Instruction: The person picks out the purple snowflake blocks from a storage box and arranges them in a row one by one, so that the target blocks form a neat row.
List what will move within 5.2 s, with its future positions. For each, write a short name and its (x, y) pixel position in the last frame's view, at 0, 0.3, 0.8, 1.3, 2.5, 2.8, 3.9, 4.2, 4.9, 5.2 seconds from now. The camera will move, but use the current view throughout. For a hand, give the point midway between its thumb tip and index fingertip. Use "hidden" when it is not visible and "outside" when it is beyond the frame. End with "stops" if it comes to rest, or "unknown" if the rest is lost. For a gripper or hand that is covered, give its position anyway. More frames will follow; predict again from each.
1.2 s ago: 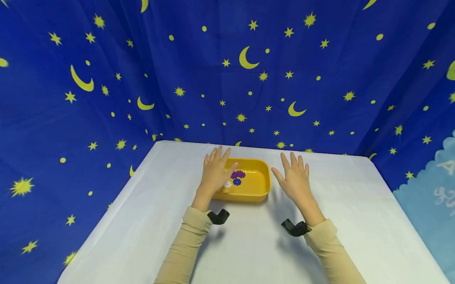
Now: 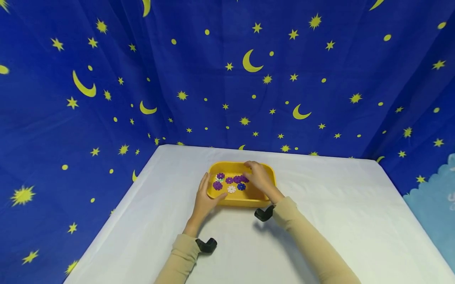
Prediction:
purple snowflake block: (244, 178) (244, 178) (244, 178) (243, 178) (244, 177) (244, 175) (256, 169) (265, 168) (281, 168) (282, 172)
right hand: (242, 169) (240, 171) (241, 175) (241, 177) (240, 177) (241, 174) (252, 168) (261, 165) (278, 166) (281, 170)

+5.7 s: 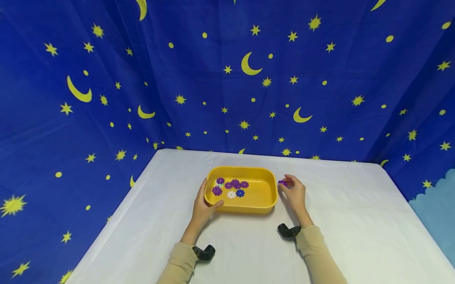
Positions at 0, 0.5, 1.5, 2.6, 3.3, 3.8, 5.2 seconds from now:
right hand: (281, 180) (279, 184) (284, 182) (268, 174) (252, 169) (242, 170) (239, 185)

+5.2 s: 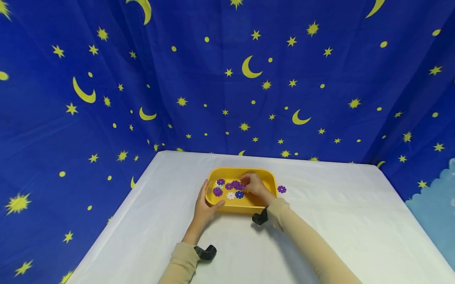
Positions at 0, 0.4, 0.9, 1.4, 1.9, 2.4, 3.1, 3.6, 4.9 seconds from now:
purple snowflake block: (242, 186) (242, 186) (241, 186) (240, 181) (245, 176) (257, 174) (278, 177) (287, 183) (291, 188)
right hand: (239, 186) (238, 187) (241, 183) (242, 178) (247, 173) (261, 170) (282, 174) (291, 180) (294, 186)

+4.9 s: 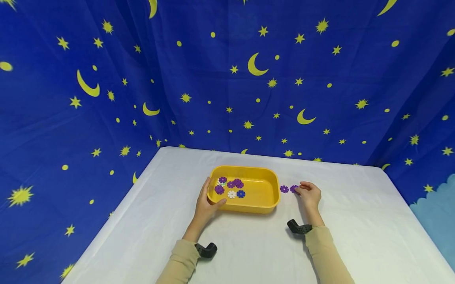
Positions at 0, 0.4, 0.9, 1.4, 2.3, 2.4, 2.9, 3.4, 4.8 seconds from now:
right hand: (297, 186) (300, 184) (301, 182) (297, 175) (269, 169) (267, 169) (253, 169) (242, 172) (236, 181)

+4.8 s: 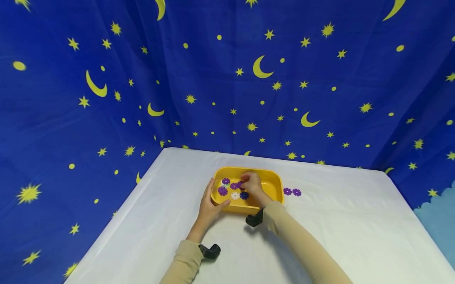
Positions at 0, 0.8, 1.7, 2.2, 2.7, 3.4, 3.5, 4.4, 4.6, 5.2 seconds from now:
purple snowflake block: (240, 184) (240, 183) (241, 176) (244, 175) (256, 176) (280, 177) (282, 178) (305, 180) (307, 182) (308, 190)
right hand: (239, 182) (236, 183) (237, 175) (240, 174) (253, 176) (277, 176) (280, 177) (303, 179) (305, 180) (307, 188)

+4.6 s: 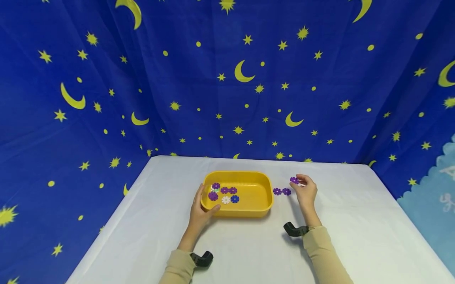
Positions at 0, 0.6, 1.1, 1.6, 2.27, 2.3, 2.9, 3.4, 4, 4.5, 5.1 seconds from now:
purple snowflake block: (294, 181) (296, 188) stops
right hand: (293, 179) (296, 187) (296, 190) (296, 189) (290, 179) (290, 178) (271, 173) (260, 174) (240, 174) (231, 178) (229, 182)

